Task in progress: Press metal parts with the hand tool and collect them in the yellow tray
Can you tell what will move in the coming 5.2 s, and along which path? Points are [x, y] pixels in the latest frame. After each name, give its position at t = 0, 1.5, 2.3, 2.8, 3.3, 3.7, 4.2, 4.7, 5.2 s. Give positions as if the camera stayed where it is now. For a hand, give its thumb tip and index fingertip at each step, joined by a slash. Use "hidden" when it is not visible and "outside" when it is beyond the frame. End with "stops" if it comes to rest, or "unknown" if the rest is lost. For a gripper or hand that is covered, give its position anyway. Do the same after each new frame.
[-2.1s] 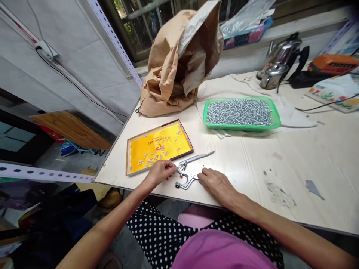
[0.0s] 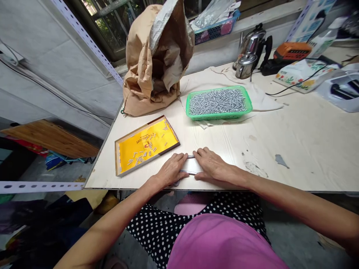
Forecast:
silver press pliers: [189, 166] [175, 163] [178, 164] [179, 163] [181, 164] stops
small metal pin: hidden hidden hidden [140, 144] [172, 169] [174, 173] [174, 175] stops
left hand: [190, 175]/[191, 157] [196, 181]/[198, 179] [164, 144]/[165, 148] [141, 145]/[142, 146] [171, 168]/[171, 171] [176, 172]/[172, 178] [177, 175]/[172, 178] [177, 176]/[172, 177] [178, 178]/[172, 179]
right hand: [196, 176]/[194, 159] [169, 166]/[171, 168] [198, 102]/[197, 96] [186, 172]/[186, 172] [194, 169]/[194, 171] [195, 168]/[195, 171] [195, 168]/[195, 171] [195, 167]/[194, 170] [195, 175]/[188, 149]

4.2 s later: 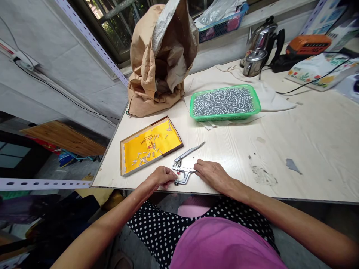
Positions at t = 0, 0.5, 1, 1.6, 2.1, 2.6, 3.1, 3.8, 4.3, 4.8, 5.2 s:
silver press pliers: [186, 165] [186, 165] [186, 167] [186, 167] [198, 165] [198, 166] [186, 165] [185, 169] [186, 173] stops
left hand: [180, 177]/[175, 181] [180, 178]/[175, 179] [181, 181]/[175, 181] [181, 175]/[179, 176] [198, 172]/[197, 160] [199, 171]/[195, 165] [213, 192]/[211, 177] [214, 197]/[209, 179] [148, 156]/[148, 158] [145, 152]/[145, 153] [146, 151]/[143, 153]
right hand: [198, 170]/[199, 173] [198, 170]/[198, 172] [199, 178]/[191, 151] [197, 172]/[190, 157] [205, 172]/[204, 163] [203, 169]/[204, 166] [205, 150]/[207, 151] [166, 168]/[167, 170] [212, 99]/[213, 95] [158, 140]/[159, 142] [141, 148]/[144, 151]

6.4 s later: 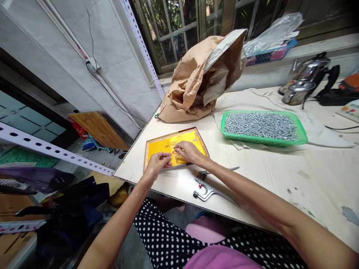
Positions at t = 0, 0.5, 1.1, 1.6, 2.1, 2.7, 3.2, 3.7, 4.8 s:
silver press pliers: [209, 188] [208, 181] [209, 180] [209, 181] [208, 182] [208, 183] [212, 185] [221, 189] [206, 181]
small metal pin: [171, 155] [198, 187] [199, 186] [199, 188] [200, 191] [200, 194] hidden hidden hidden
left hand: [174, 158]/[171, 157] [202, 187]/[197, 187] [204, 186]/[198, 189] [203, 187]/[197, 190] [206, 194]/[199, 193] [205, 195]/[199, 196] [214, 194]/[214, 187] [227, 199]/[225, 187] [244, 220]/[241, 202]
right hand: [177, 149]/[176, 152] [216, 189]/[210, 183] [210, 192]/[205, 181] [231, 199]/[225, 193] [231, 200]/[230, 200] [228, 199]/[222, 170] [228, 196]/[220, 175] [235, 198]/[235, 192] [218, 173]/[217, 171]

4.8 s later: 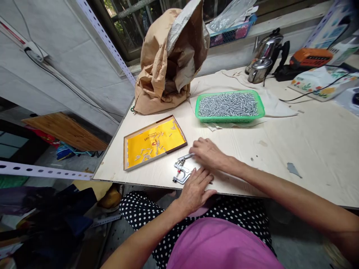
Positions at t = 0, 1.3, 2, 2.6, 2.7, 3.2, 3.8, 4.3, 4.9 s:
silver press pliers: [186, 166] [187, 167] [187, 166] [188, 166] [188, 165] [188, 166] [188, 170] [189, 169] [201, 169]
left hand: [216, 192]/[214, 178] [164, 149]/[165, 153] [181, 171]/[177, 174] [180, 173]/[175, 176] [179, 173]/[175, 177] [179, 176]/[176, 178] [180, 178]/[175, 182] [181, 175]/[178, 174] [205, 178]/[205, 163]
right hand: [194, 156]/[193, 155] [196, 163]/[193, 162] [197, 175]/[196, 176] [198, 175]/[197, 176] [199, 175]/[197, 176] [198, 177]/[197, 175] [200, 179]/[194, 156] [199, 176]/[191, 160] [207, 178]/[206, 164]

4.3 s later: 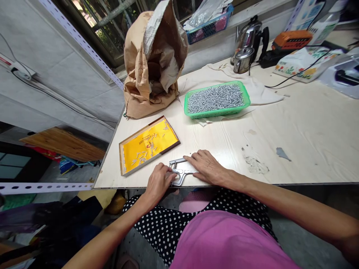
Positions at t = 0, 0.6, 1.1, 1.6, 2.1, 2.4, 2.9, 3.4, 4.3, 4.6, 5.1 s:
silver press pliers: [183, 167] [195, 166] [194, 161] [181, 164] [181, 164] [180, 166] [178, 167] [180, 165] stops
left hand: [176, 173]/[174, 173] [199, 174]/[198, 159] [199, 163]/[193, 164] [201, 181]/[202, 169] [201, 182]/[204, 176] [199, 182]/[202, 179] [163, 156]/[166, 154] [154, 147]/[155, 150] [173, 169]/[171, 172] [173, 170]/[171, 173] [175, 173]/[171, 177]
right hand: [194, 172]/[184, 158] [201, 174]/[199, 160] [198, 163]/[201, 163] [200, 155]/[201, 155] [177, 169]/[178, 170] [169, 173]/[173, 174] [195, 95]/[193, 92] [191, 180]/[189, 173] [191, 174]/[193, 173] [191, 173]/[192, 173] [191, 176]/[191, 170]

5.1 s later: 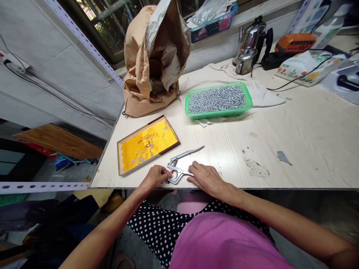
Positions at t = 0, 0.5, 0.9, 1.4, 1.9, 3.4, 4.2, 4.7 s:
silver press pliers: [181, 166] [180, 167] [180, 168] [190, 169] [195, 166] [179, 167] stops
left hand: [174, 174]/[169, 178] [173, 176]/[169, 181] [170, 175]/[167, 181] [190, 177]/[195, 164] [197, 171]/[195, 164] [195, 182]/[200, 180] [142, 152]/[144, 154] [163, 165]/[164, 167]
right hand: [190, 177]/[190, 172] [191, 177]/[187, 154] [192, 174]/[185, 158] [195, 177]/[187, 156] [200, 170]/[202, 165] [168, 174]/[171, 175] [201, 106]/[202, 104] [188, 173]/[188, 173]

